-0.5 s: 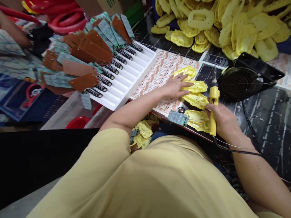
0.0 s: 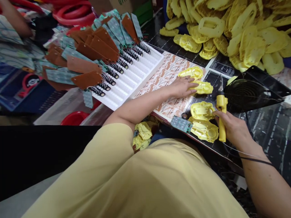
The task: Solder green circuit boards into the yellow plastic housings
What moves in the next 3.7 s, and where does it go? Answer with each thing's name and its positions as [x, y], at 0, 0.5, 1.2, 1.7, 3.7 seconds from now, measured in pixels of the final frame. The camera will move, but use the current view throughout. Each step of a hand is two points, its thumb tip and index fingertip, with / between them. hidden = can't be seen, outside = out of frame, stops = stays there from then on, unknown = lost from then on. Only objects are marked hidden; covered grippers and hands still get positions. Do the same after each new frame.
yellow soldering gun: [222, 114] [217, 110] [221, 111] hidden [253, 155]
yellow plastic housing: [191, 74] [204, 77] [201, 78] stops
green and brown circuit board with wired speaker: [87, 80] [87, 80] [84, 69] [156, 95] hidden
left hand: [195, 92]/[198, 87] [197, 83]/[202, 76] [97, 74]/[89, 72] [152, 102]/[158, 99] [198, 109]/[199, 112]
right hand: [215, 117]/[210, 113] [207, 115]/[207, 110] [208, 116]/[210, 110] unknown

